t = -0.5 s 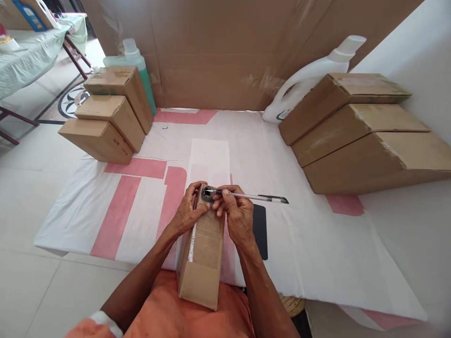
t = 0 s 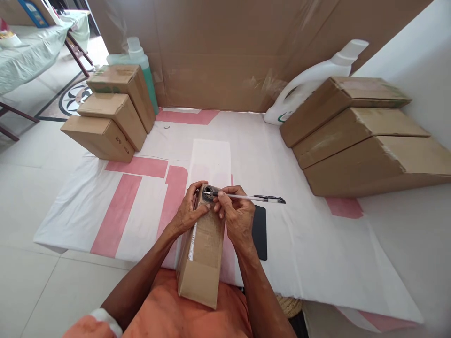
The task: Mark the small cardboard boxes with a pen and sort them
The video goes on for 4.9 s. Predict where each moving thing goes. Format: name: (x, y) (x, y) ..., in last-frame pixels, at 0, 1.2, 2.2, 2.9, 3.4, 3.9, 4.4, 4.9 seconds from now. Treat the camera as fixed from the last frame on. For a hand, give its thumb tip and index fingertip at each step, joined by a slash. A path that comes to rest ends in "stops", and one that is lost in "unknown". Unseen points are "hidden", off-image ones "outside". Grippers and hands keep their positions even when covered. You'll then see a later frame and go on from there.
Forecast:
pen with black cap: (247, 196) (268, 170) (237, 190) stops
black smartphone: (259, 232) (259, 232) (255, 228) (266, 244) (239, 208) (218, 205) (225, 218) (277, 229)
right hand: (218, 190)/(219, 196) (245, 171)/(247, 175) (246, 226)/(261, 224) (261, 235)/(257, 236) (224, 214)/(218, 202) (209, 210)/(206, 202) (233, 208)/(212, 210) (284, 217)/(264, 217)

